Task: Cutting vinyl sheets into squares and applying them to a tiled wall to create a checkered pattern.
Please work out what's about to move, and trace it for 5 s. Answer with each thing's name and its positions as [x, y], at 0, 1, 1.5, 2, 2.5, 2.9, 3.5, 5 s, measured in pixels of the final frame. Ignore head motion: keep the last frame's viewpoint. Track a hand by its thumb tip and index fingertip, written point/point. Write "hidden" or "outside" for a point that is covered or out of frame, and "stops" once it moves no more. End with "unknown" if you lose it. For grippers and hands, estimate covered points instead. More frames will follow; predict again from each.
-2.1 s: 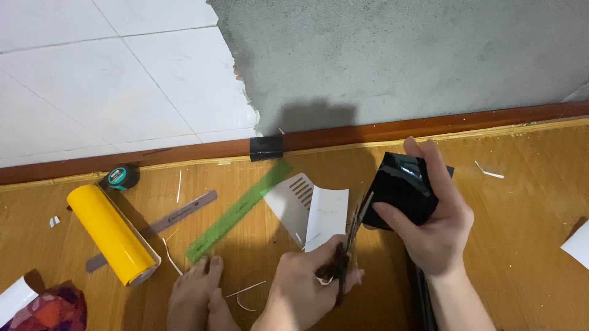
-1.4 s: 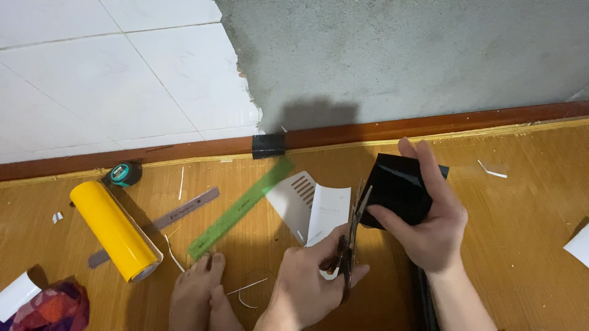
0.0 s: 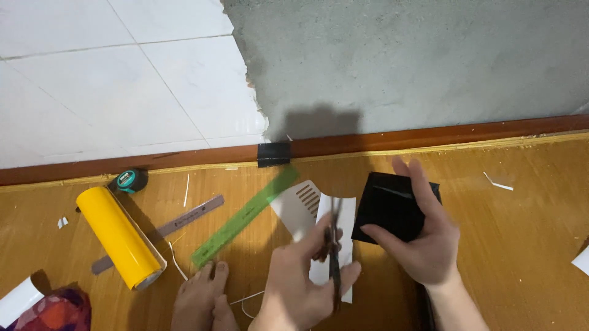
metal scissors with dark handles: [333, 248] [351, 250] [354, 248] [354, 249] [353, 248] [337, 258] [303, 215] [344, 249]
black vinyl square with white backing: [389, 208] [392, 208] [392, 212] [395, 210] [393, 213] [403, 213] [369, 228] [396, 201]
left hand: [350, 271]/[337, 217] [364, 281]/[346, 230] [368, 278]/[347, 224] [362, 280]/[346, 229] [364, 279]/[346, 228] [356, 278]/[337, 221] [343, 239]/[328, 208] [355, 290]/[346, 240]
right hand: [368, 232]/[412, 165] [368, 235]/[413, 163] [368, 238]/[411, 169] [370, 236]/[417, 166] [366, 240]/[410, 168] [375, 233]/[467, 168] [386, 282]/[370, 230] [372, 235]/[390, 191]

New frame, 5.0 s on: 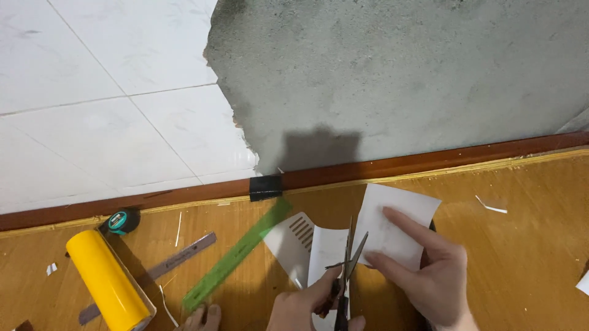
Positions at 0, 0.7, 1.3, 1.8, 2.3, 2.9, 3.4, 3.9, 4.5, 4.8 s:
metal scissors with dark handles: [344, 279] [347, 278] [346, 276] [347, 265] [345, 259] [352, 250] [302, 274] hidden hidden hidden
black vinyl square with white backing: [393, 225] [393, 224] [389, 226] [385, 230] [381, 234] [389, 250] [386, 228] [307, 137] outside outside
left hand: [360, 324]/[346, 269] [359, 317]/[346, 268] [365, 313]/[346, 265] [362, 306]/[344, 256] [368, 294]/[346, 241] [371, 296]/[352, 236] [311, 293]/[294, 266] unknown
right hand: [372, 263]/[385, 216] [370, 261]/[384, 214] [368, 265]/[377, 218] [366, 267]/[374, 221] [363, 274]/[369, 226] [376, 294]/[376, 244] [383, 257]/[406, 189] [357, 171]/[303, 145] outside outside

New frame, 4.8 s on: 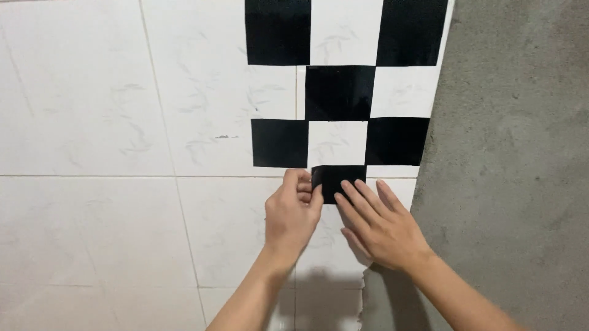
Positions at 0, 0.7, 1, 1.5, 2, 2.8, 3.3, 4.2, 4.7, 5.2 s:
black vinyl square with white backing: [339, 184] [340, 183] [338, 183] [351, 191] outside outside outside outside outside outside
left hand: [318, 190]/[312, 177] [313, 190]/[323, 169] [316, 189]/[320, 169] [327, 195]/[325, 182] outside outside outside outside outside outside
right hand: [346, 225]/[338, 193] [349, 226]/[341, 191] [346, 225]/[341, 190] [352, 203]/[376, 178] [420, 321]/[414, 302] outside/[388, 327] outside outside/[378, 318] outside/[374, 321] outside/[371, 312]

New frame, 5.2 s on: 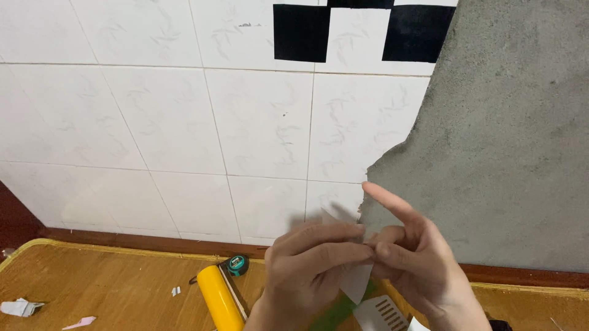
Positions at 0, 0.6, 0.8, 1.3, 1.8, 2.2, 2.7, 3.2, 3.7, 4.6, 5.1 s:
black vinyl square with white backing: [357, 272] [358, 274] [355, 275] [356, 273] [358, 254] [354, 248] [352, 246] [363, 277] [366, 286] [365, 247] [365, 211]
left hand: [362, 252]/[367, 253] [361, 253]/[365, 257] [360, 253]/[364, 259] [361, 253]/[363, 260] [361, 257]/[363, 270] [368, 255]/[342, 225] [369, 261]/[372, 229] [363, 251]/[370, 250] [377, 259]/[374, 261] [360, 253]/[354, 257] [353, 243]/[349, 226]
right hand: [377, 245]/[368, 190] [382, 246]/[370, 200] [381, 251]/[372, 206] [380, 255]/[374, 196] [384, 266]/[396, 191] [389, 267]/[392, 195] [379, 253]/[379, 231] [385, 252]/[385, 209] [388, 254]/[378, 215] [393, 229]/[402, 199] [392, 233]/[406, 207]

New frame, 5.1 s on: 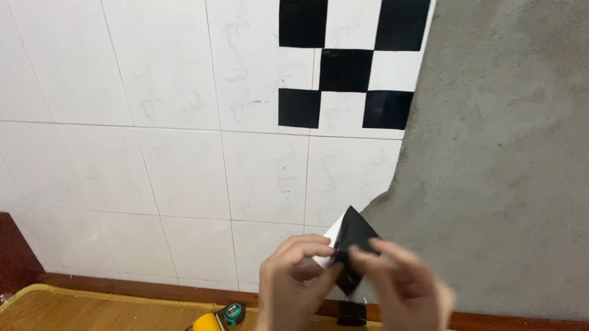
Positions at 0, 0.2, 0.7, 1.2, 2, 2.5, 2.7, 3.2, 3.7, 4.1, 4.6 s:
black vinyl square with white backing: [348, 246] [368, 259] [351, 186] [343, 151] [337, 149] stops
left hand: [340, 274]/[335, 259] [331, 262]/[332, 253] [337, 204]/[308, 171] [330, 159]/[323, 143] [327, 147]/[318, 135] [326, 145]/[301, 127] [327, 145]/[301, 125] [324, 140]/[300, 123] [328, 142]/[298, 126] [321, 137]/[309, 137] [313, 141]/[321, 130]
right hand: [370, 265]/[379, 243] [397, 264]/[383, 196] [353, 189]/[351, 145] [344, 163]/[343, 153] [346, 152]/[358, 138] [343, 148]/[356, 132] [346, 151]/[354, 136] [347, 152]/[351, 140] [336, 162]/[337, 143] [336, 161]/[337, 142] [335, 161]/[331, 141]

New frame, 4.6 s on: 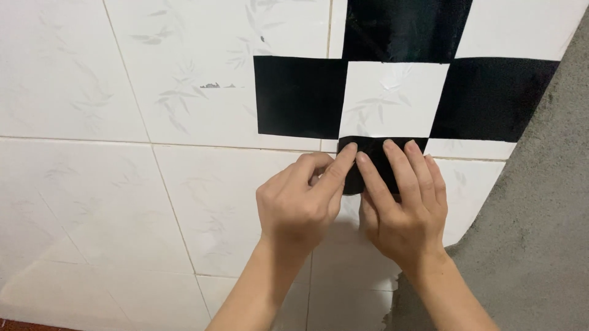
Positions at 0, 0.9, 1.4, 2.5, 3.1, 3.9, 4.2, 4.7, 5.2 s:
black vinyl square with white backing: [378, 165] [380, 168] [379, 168] [378, 169] [382, 170] [382, 169] [382, 168] [381, 170] [388, 176]
left hand: [334, 160]/[350, 145] [336, 165]/[349, 147] [333, 164]/[350, 147] [357, 229]/[337, 173] [370, 226]/[354, 169] [366, 200]/[354, 149] [377, 205]/[359, 147] [324, 237]/[320, 189] [337, 203]/[325, 185]
right hand: [366, 183]/[363, 153] [358, 190]/[364, 160] [358, 189]/[364, 159] [358, 190]/[365, 157] [361, 193]/[367, 161] [363, 189]/[369, 159] [363, 189]/[371, 158] [364, 192]/[372, 159] [392, 181]/[414, 163]

